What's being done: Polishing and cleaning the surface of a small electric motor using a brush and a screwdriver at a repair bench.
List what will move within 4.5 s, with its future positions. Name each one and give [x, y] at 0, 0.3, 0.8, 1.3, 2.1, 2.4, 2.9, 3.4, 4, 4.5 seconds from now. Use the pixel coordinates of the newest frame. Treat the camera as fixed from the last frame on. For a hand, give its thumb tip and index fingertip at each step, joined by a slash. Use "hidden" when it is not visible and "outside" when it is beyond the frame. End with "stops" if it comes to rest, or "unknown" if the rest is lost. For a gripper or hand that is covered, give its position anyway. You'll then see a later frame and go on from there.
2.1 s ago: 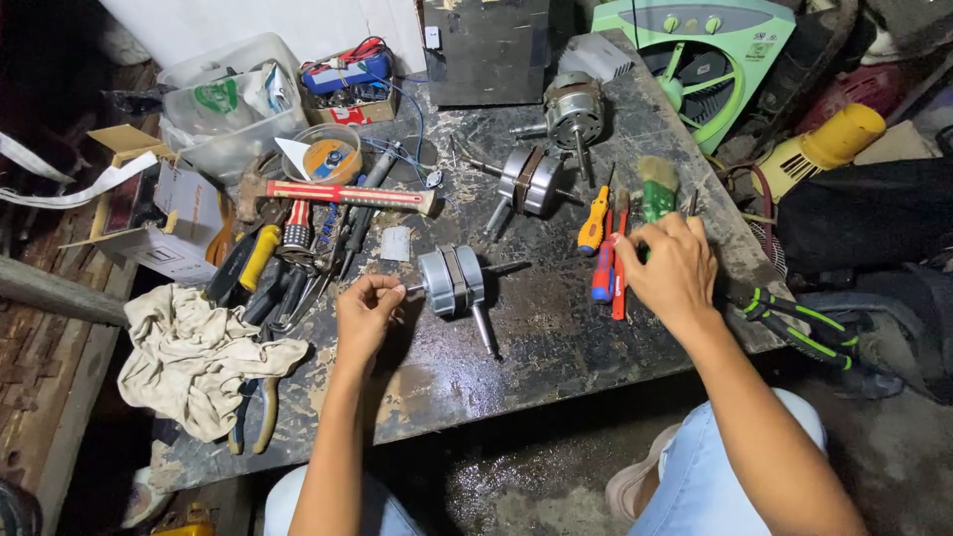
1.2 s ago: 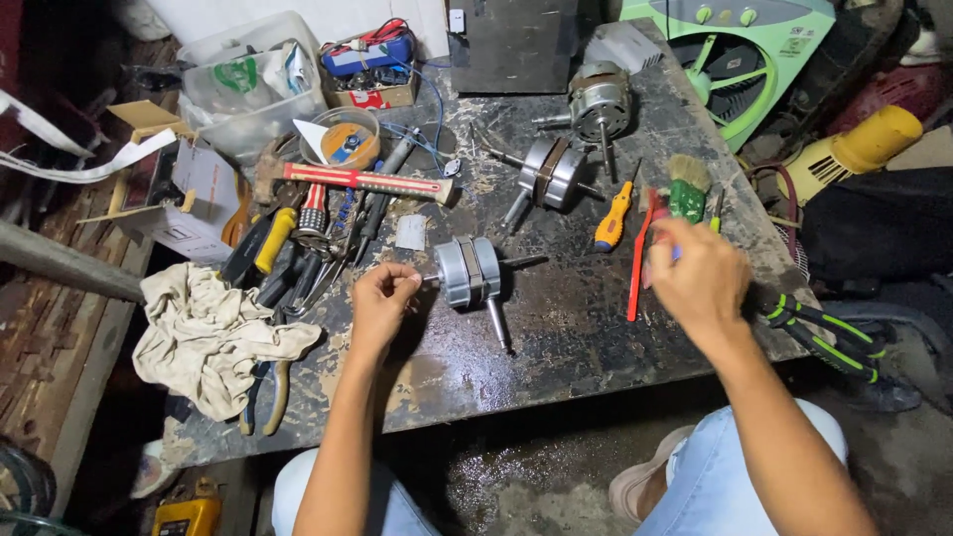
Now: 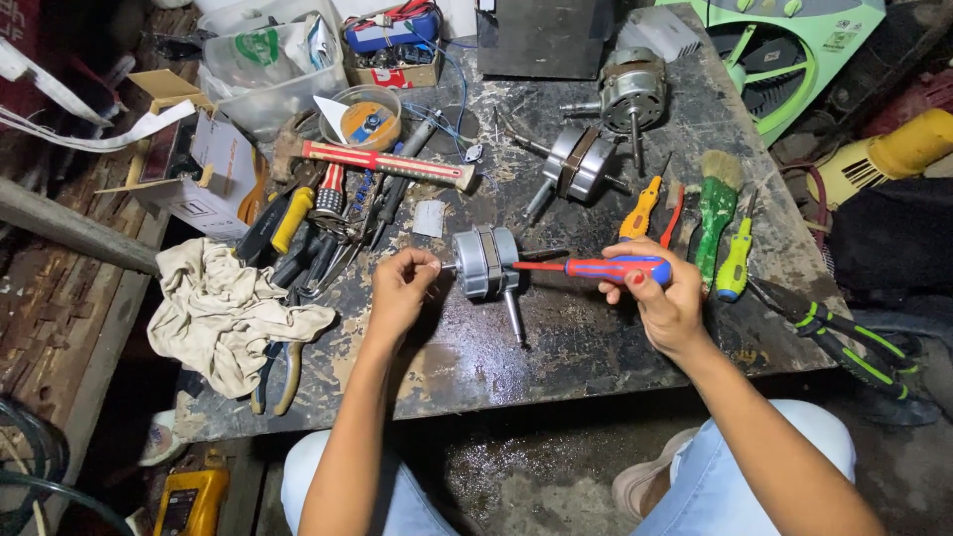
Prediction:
red and blue screwdriver: [599, 270] [598, 268] [594, 272] [590, 279] [590, 279] [584, 284] [593, 282] [602, 277] [595, 278] [633, 256]
right hand: [631, 270]/[608, 253] [623, 263]/[610, 254] [618, 266]/[608, 256] [613, 274]/[600, 265] [612, 278]/[603, 267] [608, 283]/[600, 270] [619, 280]/[612, 269] [628, 271]/[620, 262] [619, 276]/[612, 266] [668, 245]/[653, 244]

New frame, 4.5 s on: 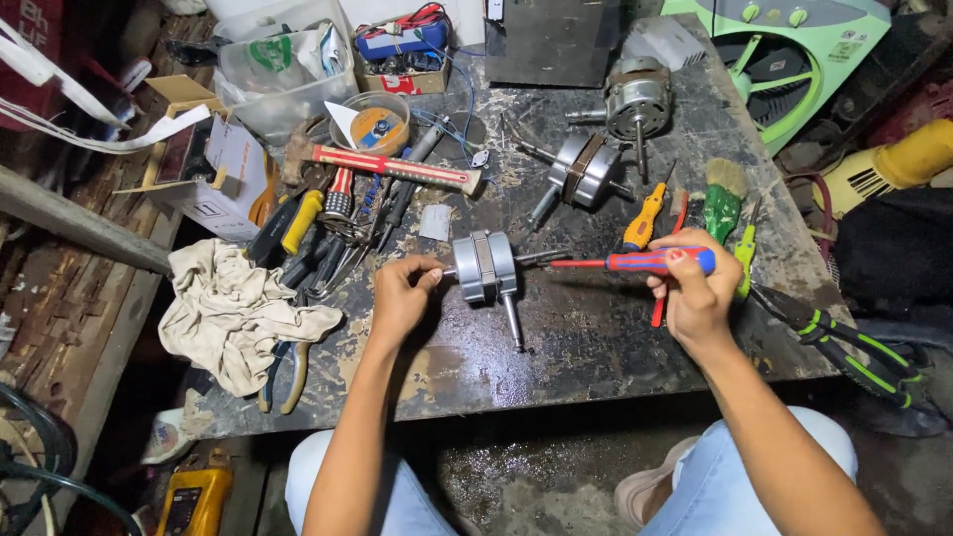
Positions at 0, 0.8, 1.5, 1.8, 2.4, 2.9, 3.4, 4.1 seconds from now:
red and blue screwdriver: [637, 262] [596, 293] [590, 308] [587, 315] [634, 282] [589, 291] [598, 289] [614, 294]
small silver electric motor: [484, 266] [485, 266] [476, 267] [478, 270] [451, 249] [459, 263] [466, 269] [475, 273]
left hand: [439, 274]/[446, 270] [442, 275]/[448, 271] [463, 260]/[446, 239] [486, 285]/[452, 247] [477, 277]/[416, 247] [484, 300]/[428, 251] [478, 308]/[440, 252] [490, 308]/[441, 252]
right hand: [672, 251]/[657, 250] [600, 293]/[604, 286] [592, 306]/[594, 299] [586, 314]/[589, 309] [654, 272]/[647, 270] [621, 302]/[599, 283] [630, 288]/[616, 279] [642, 290]/[631, 286]

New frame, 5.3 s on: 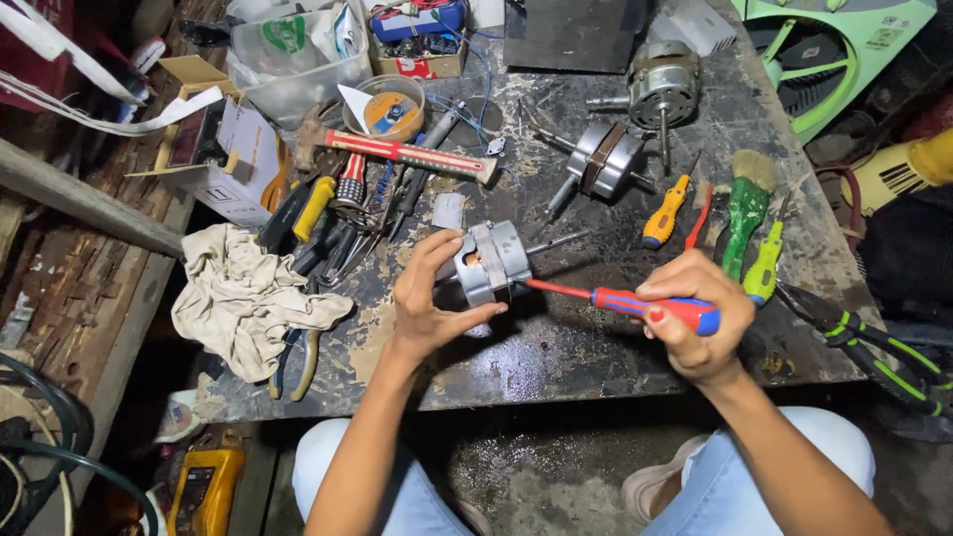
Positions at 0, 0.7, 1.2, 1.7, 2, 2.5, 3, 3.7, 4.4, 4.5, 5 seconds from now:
red and blue screwdriver: [628, 304] [636, 294] [656, 276] [650, 280] [660, 272] [632, 318] [644, 247] [602, 262] [639, 280] [640, 287] [677, 258]
small silver electric motor: [491, 262] [495, 264] [509, 284] [509, 283] [515, 287] [518, 283] [529, 275] [501, 246] [490, 238] [490, 235] [500, 242]
left hand: [506, 299]/[461, 243] [505, 302]/[462, 247] [511, 324]/[483, 266] [512, 322]/[483, 266] [517, 328]/[491, 270] [521, 327]/[495, 267] [532, 331]/[527, 248] [478, 291]/[513, 199] [490, 299]/[473, 217] [496, 298]/[478, 216] [514, 295]/[470, 231]
right hand: [650, 306]/[643, 296] [659, 295]/[657, 287] [675, 287]/[683, 271] [668, 284]/[679, 275] [678, 278]/[691, 266] [619, 337]/[640, 320] [634, 262]/[650, 249] [603, 276]/[622, 267] [645, 292]/[665, 282] [636, 297]/[657, 288] [682, 262]/[700, 255]

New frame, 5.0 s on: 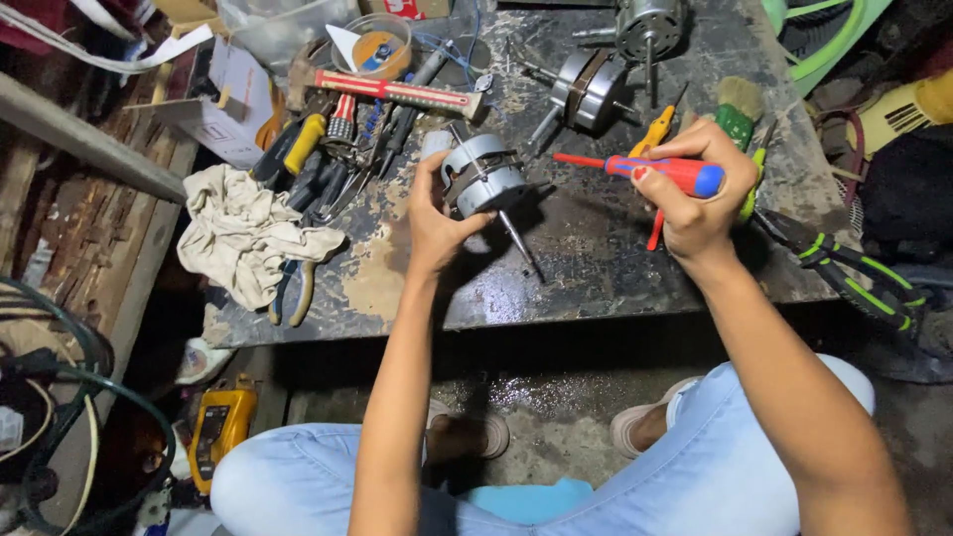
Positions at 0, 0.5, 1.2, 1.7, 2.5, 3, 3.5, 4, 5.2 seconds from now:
red and blue screwdriver: [643, 170] [610, 196] [570, 214] [568, 229] stops
small silver electric motor: [485, 176] [485, 203] [491, 202] [471, 213] stops
long thin metal bolt: hidden hidden hidden hidden hidden hidden [447, 24] [402, 11] [455, 24]
left hand: [492, 216]/[448, 153] [491, 251]/[461, 158] [510, 230]/[463, 147] [431, 252]/[418, 239] [442, 277]/[429, 265] [440, 282]/[435, 275] [432, 278]/[430, 272] [434, 287]/[437, 287] [426, 280]/[431, 280]
right hand: [640, 163]/[659, 157] [611, 185]/[621, 182] [567, 236]/[568, 219] [613, 153]/[614, 147] [530, 81]/[556, 9] [514, 49]/[518, 37] [459, 39]/[468, 45] [407, 4]/[404, 19] [459, 25]/[458, 29]

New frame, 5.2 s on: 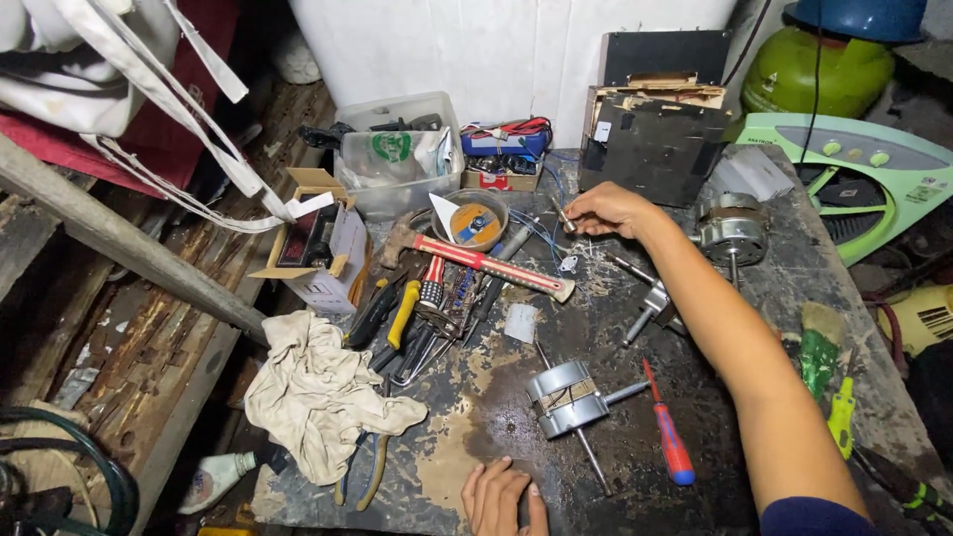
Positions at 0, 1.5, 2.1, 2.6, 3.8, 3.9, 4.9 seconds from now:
long thin metal bolt: [561, 213] [567, 227] [548, 245] [540, 253] hidden hidden hidden
right hand: [566, 215]/[562, 216] [572, 226]/[570, 232] [550, 245]/[552, 250] [543, 253]/[543, 259] [534, 250]/[544, 250] [536, 252]/[544, 251] [529, 254]/[540, 261]

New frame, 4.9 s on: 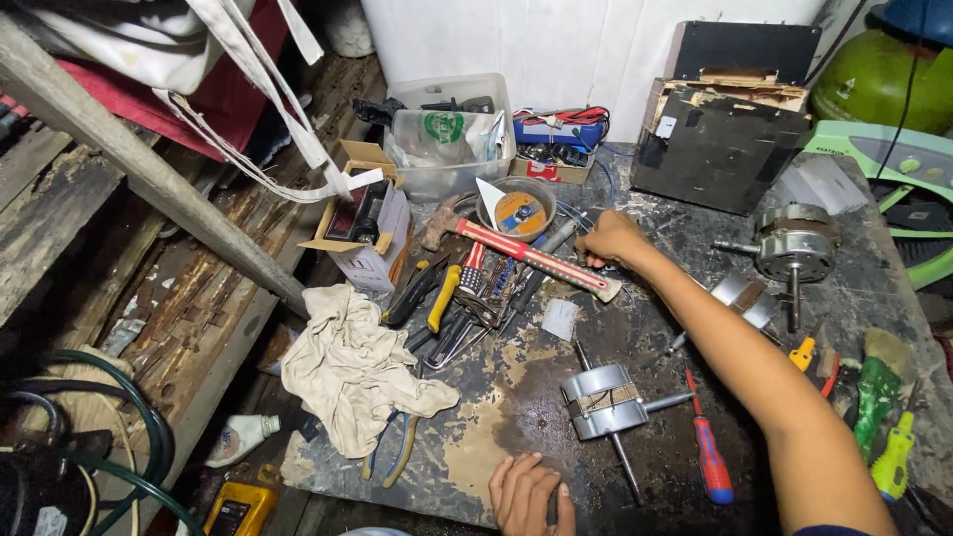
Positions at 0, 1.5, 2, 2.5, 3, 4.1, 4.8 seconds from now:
red-handled claw hammer: [521, 253] [521, 253] [521, 253] [516, 245] [507, 239] [420, 294] [420, 294]
left hand: [560, 483]/[561, 477] [553, 447]/[553, 437] [571, 311]/[568, 281] [562, 305]/[553, 288] [562, 310]/[553, 300] [557, 310]/[548, 304] [553, 309]/[545, 302]
right hand: [572, 248]/[583, 256] [571, 256]/[596, 256] [582, 253]/[595, 252] [550, 280]/[558, 268] [534, 274]/[539, 276] [683, 224]/[681, 193] [796, 258]/[820, 237]

